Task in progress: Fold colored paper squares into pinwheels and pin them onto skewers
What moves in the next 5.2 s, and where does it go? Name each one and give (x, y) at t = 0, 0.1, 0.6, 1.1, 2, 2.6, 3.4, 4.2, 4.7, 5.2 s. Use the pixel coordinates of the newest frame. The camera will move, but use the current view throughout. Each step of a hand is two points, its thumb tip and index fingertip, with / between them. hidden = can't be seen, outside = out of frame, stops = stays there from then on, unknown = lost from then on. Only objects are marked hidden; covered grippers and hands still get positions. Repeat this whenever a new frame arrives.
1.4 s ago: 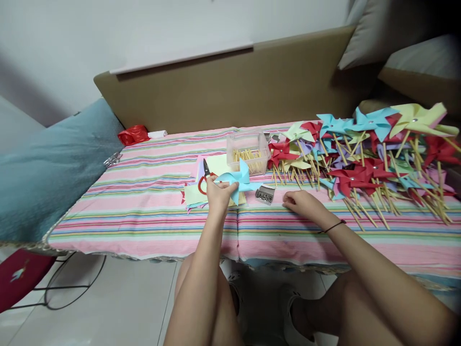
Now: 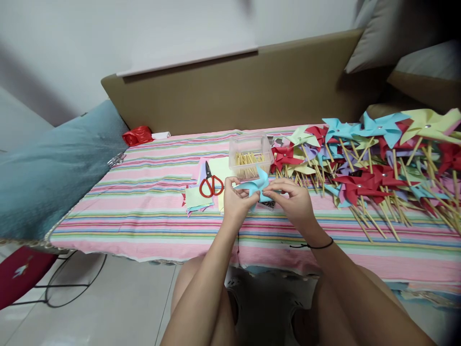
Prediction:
light blue paper pinwheel: (258, 185) (258, 186) (258, 187) (261, 188) (267, 198) (269, 197) (255, 189) (215, 178) stops
left hand: (260, 192)/(238, 184) (260, 193)/(239, 184) (261, 193)/(240, 183) (263, 195)/(242, 184) (264, 198)/(245, 184) (267, 198)/(246, 185) (254, 190)/(236, 182) (215, 175)/(206, 173) (209, 174)/(201, 172) (210, 175)/(202, 171)
right hand: (265, 191)/(264, 192) (265, 191)/(264, 193) (265, 191)/(264, 193) (265, 193)/(271, 182) (266, 197)/(277, 168) (268, 196)/(280, 168) (268, 187)/(274, 171) (241, 159)/(244, 158) (244, 168)/(248, 167) unknown

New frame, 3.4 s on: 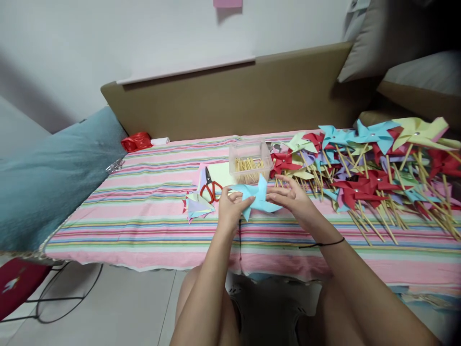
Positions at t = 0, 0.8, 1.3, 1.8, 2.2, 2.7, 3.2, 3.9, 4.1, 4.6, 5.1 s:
light blue paper pinwheel: (257, 196) (217, 186) (215, 185) (217, 187) (232, 192) (257, 197) (246, 195) (255, 196) (256, 196) (252, 198) (252, 198)
wooden skewer: hidden hidden hidden hidden (253, 176) (259, 189) (291, 188) (267, 195) stops
left hand: (256, 197)/(238, 189) (217, 182)/(208, 180) (211, 182)/(203, 180) (213, 183)/(205, 179) (229, 186)/(217, 177) (257, 194)/(242, 184) (246, 191)/(233, 180) (258, 196)/(241, 183) (257, 194)/(242, 183) stops
right hand: (270, 194)/(275, 178) (241, 165)/(244, 163) (244, 173)/(248, 172) unknown

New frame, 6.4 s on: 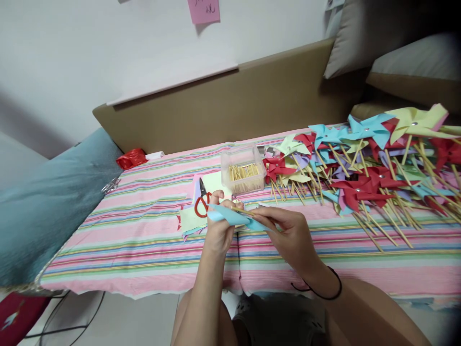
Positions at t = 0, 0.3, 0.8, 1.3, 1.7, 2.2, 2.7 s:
light blue paper pinwheel: (237, 217) (235, 221) (229, 227) (233, 225) (228, 226) (227, 195) (228, 196)
wooden skewer: (256, 217) (251, 218) (249, 221) (249, 220) (247, 222) (243, 217) (246, 218)
left hand: (240, 214)/(223, 199) (236, 212)/(221, 199) (230, 204)/(219, 202) (233, 208)/(222, 195) (227, 209)/(218, 194) (225, 196)/(212, 193) (230, 194)/(217, 195)
right hand: (254, 217)/(245, 215) (254, 218)/(244, 218) (255, 223)/(242, 224) (256, 222)/(244, 224) (254, 223)/(244, 225) (252, 221)/(250, 218) (255, 230)/(257, 236)

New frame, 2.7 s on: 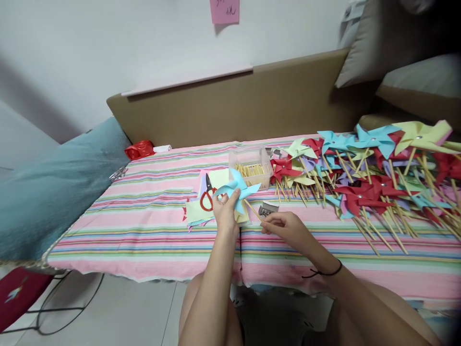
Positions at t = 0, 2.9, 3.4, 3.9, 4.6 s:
light blue paper pinwheel: (238, 189) (361, 138) stops
wooden skewer: (254, 211) (367, 166) stops
pale yellow paper square: (242, 215) (242, 215) (226, 216) (224, 215) (251, 205)
right hand: (261, 223)/(262, 230) (240, 224)/(228, 213) (237, 225)/(231, 221) (242, 208)/(237, 211) (277, 207)/(274, 199)

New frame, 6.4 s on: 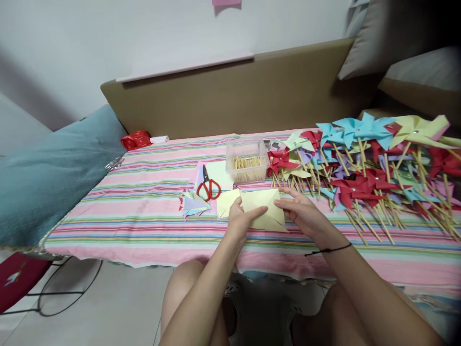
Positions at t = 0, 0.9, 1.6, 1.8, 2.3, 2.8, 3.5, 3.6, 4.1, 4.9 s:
pale yellow paper square: (262, 210) (260, 203) (260, 208) (260, 207) (260, 204) (259, 202) (262, 205) (262, 207) (259, 224) (264, 221)
left hand: (269, 206)/(257, 196) (263, 205)/(248, 194) (264, 212)/(251, 197) (262, 212)/(251, 196) (263, 205)/(249, 196) (260, 200)/(246, 194) (249, 191)/(243, 192) (249, 192)/(243, 191) (257, 206)/(255, 199) (263, 218)/(257, 208)
right hand: (274, 201)/(277, 190) (277, 204)/(274, 198) (277, 214)/(274, 210) (276, 208)/(275, 209) (272, 206)/(276, 205) (267, 202)/(277, 186) (266, 202)/(277, 184) (265, 205)/(275, 185) (260, 221)/(262, 196) (264, 218)/(264, 192)

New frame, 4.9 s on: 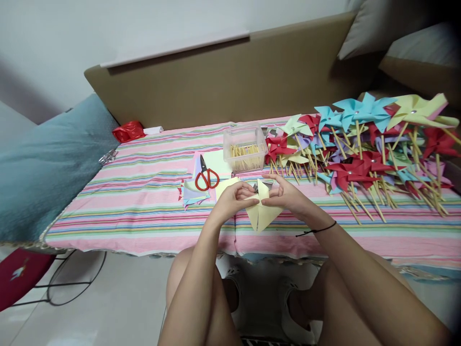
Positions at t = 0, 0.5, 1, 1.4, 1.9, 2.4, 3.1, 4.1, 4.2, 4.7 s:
pale yellow paper square: (261, 206) (260, 208) (259, 191) (259, 196) (260, 195) (258, 195) (259, 197) (257, 195) (257, 196) (249, 183)
left hand: (261, 202)/(255, 193) (260, 201)/(250, 193) (257, 186)/(240, 183) (260, 192)/(239, 182) (259, 192)/(240, 182) (258, 190)/(238, 183) (259, 194)/(240, 184) (256, 192)/(237, 183) (256, 192)/(237, 183) (245, 183)/(226, 179)
right hand: (262, 202)/(262, 178) (261, 202)/(262, 177) (260, 186)/(271, 169) (259, 189)/(269, 170) (260, 188)/(271, 169) (259, 189)/(269, 170) (258, 191)/(267, 171) (259, 191)/(267, 170) (259, 191)/(267, 170) (269, 178)/(271, 162)

